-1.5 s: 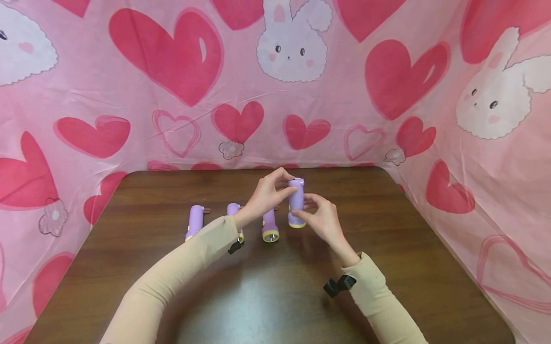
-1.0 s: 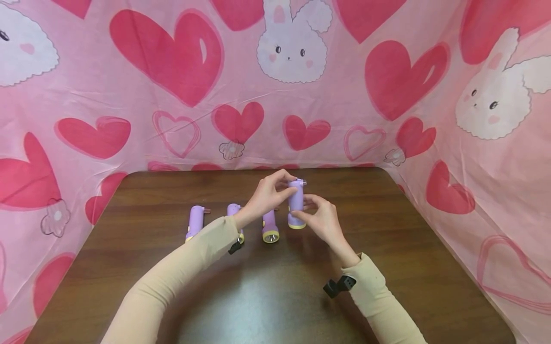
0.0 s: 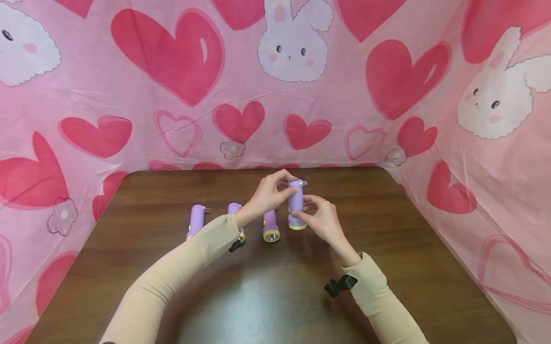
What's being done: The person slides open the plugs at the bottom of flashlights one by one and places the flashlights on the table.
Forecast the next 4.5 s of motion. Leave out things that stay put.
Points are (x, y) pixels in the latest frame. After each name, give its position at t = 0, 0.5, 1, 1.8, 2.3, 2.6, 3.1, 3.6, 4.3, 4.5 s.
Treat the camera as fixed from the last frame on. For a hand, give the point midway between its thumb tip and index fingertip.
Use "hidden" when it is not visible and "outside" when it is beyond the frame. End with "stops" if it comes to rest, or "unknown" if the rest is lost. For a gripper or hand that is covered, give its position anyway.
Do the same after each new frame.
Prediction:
right hand: (296, 207) (296, 208) (297, 209) (298, 207) (297, 208) (298, 208) (300, 210) (301, 214) (300, 217) (300, 219)

